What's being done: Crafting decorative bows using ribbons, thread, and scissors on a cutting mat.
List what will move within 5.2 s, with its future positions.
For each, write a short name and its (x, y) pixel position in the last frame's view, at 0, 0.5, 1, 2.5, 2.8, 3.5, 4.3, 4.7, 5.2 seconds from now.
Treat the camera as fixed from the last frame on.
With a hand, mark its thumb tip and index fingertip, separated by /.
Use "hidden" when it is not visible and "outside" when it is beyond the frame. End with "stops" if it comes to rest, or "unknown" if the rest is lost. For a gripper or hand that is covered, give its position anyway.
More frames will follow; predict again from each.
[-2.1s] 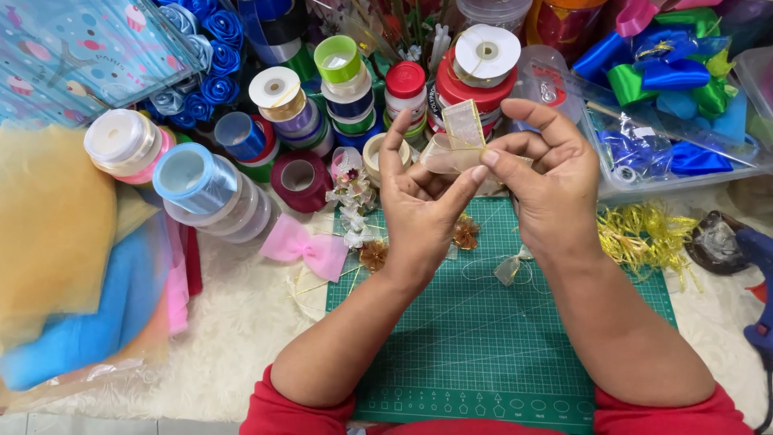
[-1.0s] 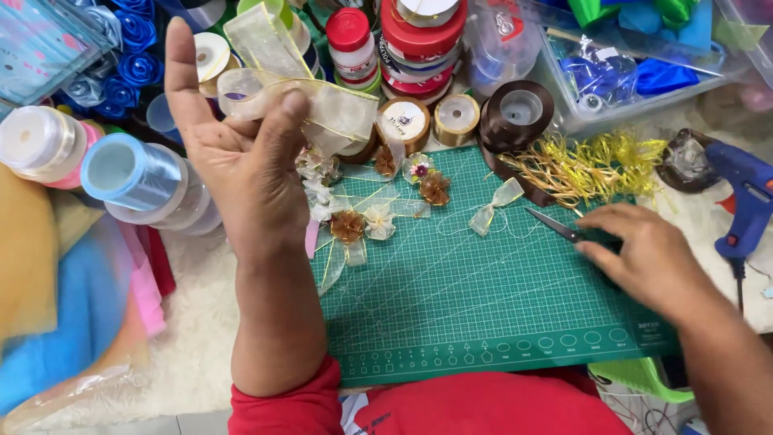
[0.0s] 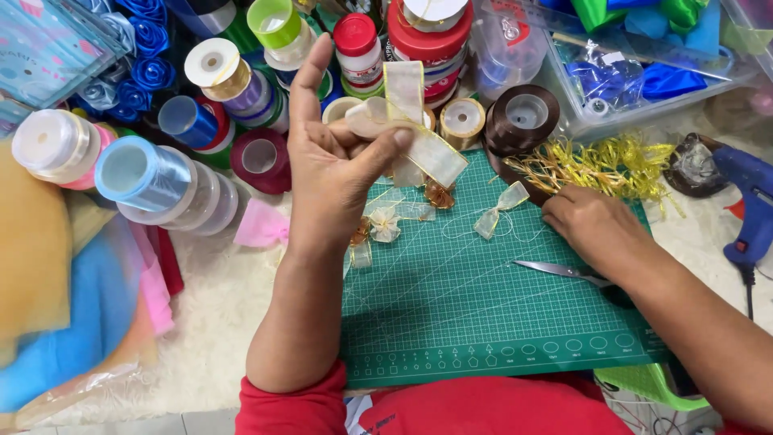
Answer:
large sheer gold-edged ribbon bow: (406, 126) (415, 130) (418, 132) (431, 136) (431, 137) (436, 136) (434, 136) (434, 135) (436, 130)
needle with white thread: (522, 233) (537, 218) (516, 148) (447, 147) (447, 146) (447, 143) (449, 147) (448, 144) (449, 140)
left hand: (406, 134)/(325, 46) (416, 137)/(345, 44) (415, 136)/(344, 40) (421, 147)/(345, 31) (421, 147)/(346, 32) (424, 156)/(354, 37) (426, 146)/(355, 37) (429, 144)/(354, 36) (426, 146)/(345, 31)
right hand: (549, 219)/(552, 213) (549, 230)/(555, 236) (523, 154)/(518, 134) (460, 157)/(441, 143) (460, 155)/(441, 142) (456, 150)/(438, 140) (458, 153)/(446, 152) (461, 146)/(448, 146) (459, 143)/(445, 139)

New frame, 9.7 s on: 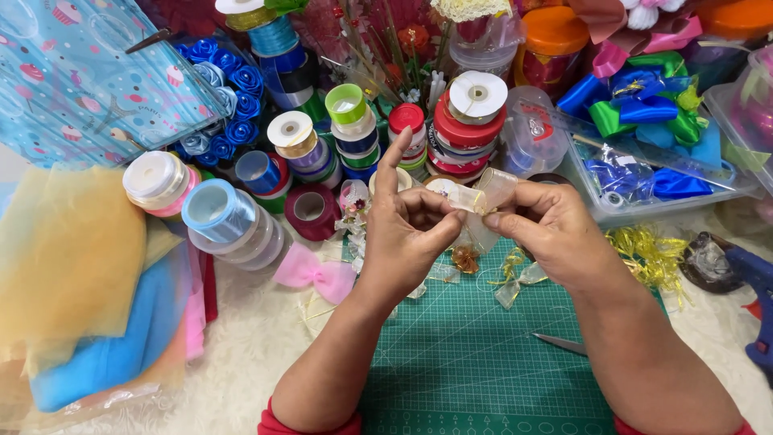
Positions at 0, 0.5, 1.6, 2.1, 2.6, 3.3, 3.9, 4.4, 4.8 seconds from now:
large sheer gold-edged ribbon bow: (478, 205) (475, 209) (479, 202) (483, 200) (488, 204) (465, 196) (282, 156) (118, 186) (103, 189)
needle with white thread: (486, 214) (486, 219) (488, 213) (487, 211) (483, 214) (480, 205) (527, 186) (569, 171) (573, 168)
left hand: (463, 214)/(410, 131) (463, 215)/(421, 138) (460, 208)/(438, 155) (467, 207)/(467, 189) (484, 217)/(479, 193) (457, 205)/(424, 144) (280, 168)/(228, 125) (119, 204)/(65, 164) (106, 207)/(54, 174)
right hand: (484, 219)/(475, 212) (488, 226)/(477, 216) (478, 218)/(486, 207) (482, 216)/(484, 201) (481, 221)/(483, 201) (486, 212)/(474, 195) (549, 183)/(534, 173) (593, 160)/(580, 149) (600, 159)/(586, 146)

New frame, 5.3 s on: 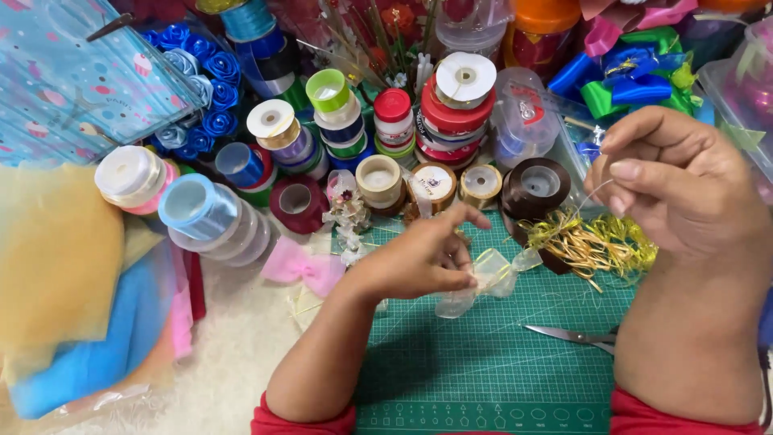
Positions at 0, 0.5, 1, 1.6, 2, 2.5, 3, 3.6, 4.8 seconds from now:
large sheer gold-edged ribbon bow: (481, 282) (439, 293) stops
needle with white thread: (598, 187) (512, 208) (485, 201) (448, 181) (462, 172) (453, 185) (448, 188) (458, 192) (467, 195)
left hand: (473, 285)/(487, 234) (492, 239)/(515, 263) (478, 200)/(489, 201) (440, 174)/(451, 176) (431, 169)/(466, 177) (451, 181)/(454, 181) (447, 189)/(449, 188) (453, 196)/(457, 193) (462, 195)/(470, 191)
right hand: (618, 169)/(608, 150) (514, 196)/(502, 181) (486, 198)/(473, 182) (446, 190)/(455, 169) (467, 166)/(470, 164) (456, 183)/(460, 182) (455, 189)/(454, 192) (462, 188)/(464, 183) (473, 183)/(472, 183)

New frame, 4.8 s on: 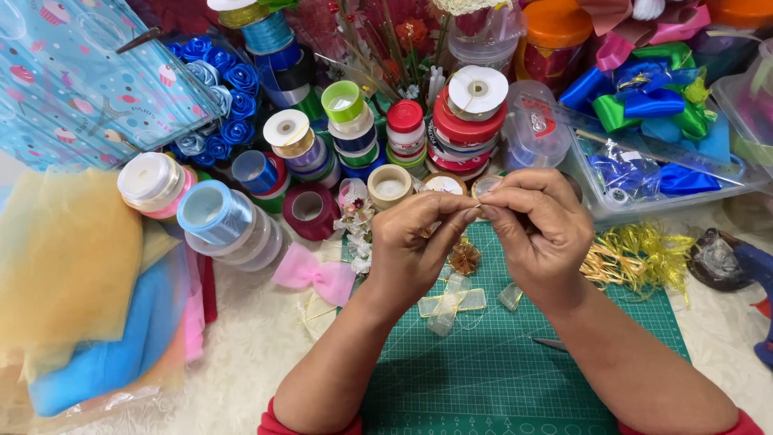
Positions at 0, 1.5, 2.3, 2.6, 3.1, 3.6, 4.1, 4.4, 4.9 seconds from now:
left hand: (475, 206)/(483, 202) (468, 196)/(468, 195) (455, 206)/(463, 181) (481, 231)/(478, 236) (482, 225)/(472, 232) (480, 228)/(474, 234) (462, 197)/(472, 200) stops
right hand: (486, 195)/(485, 195) (479, 196)/(475, 191) (494, 197)/(488, 192) (491, 203)/(481, 197) (482, 203)/(477, 193) (481, 204)/(476, 195) (594, 235)/(584, 193) (637, 357)/(621, 319) (642, 317)/(617, 299)

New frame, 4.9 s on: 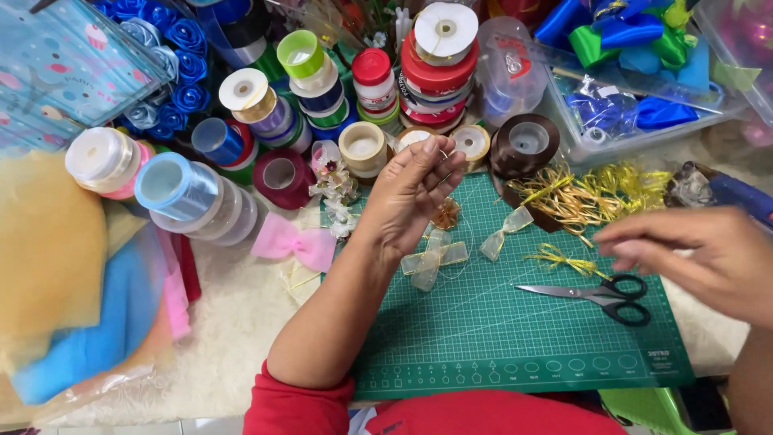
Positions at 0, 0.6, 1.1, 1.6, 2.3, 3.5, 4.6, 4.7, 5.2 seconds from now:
black-handled scissors: (588, 294) (592, 296) (592, 294) (536, 293) (501, 277) (499, 272) (504, 273) (537, 278) (607, 287)
needle with white thread: (443, 152) (459, 160) (468, 168) (479, 169) (478, 173) (479, 174) (480, 173) (478, 171) (472, 204)
left hand: (433, 144)/(446, 144) (447, 153)/(459, 153) (457, 163)/(468, 161) (466, 166)/(478, 160) (466, 169)/(477, 159) (469, 171)/(480, 161) (469, 170)/(478, 163) (469, 167)/(476, 161) (476, 216)/(479, 212)
right hand: (620, 252)/(595, 237) (624, 320)/(622, 287) (626, 325)/(628, 298) (563, 331)/(542, 361) (515, 313)/(494, 346) (508, 307)/(491, 341) (513, 306)/(503, 339) (546, 322)/(537, 344) (623, 310)/(638, 270)

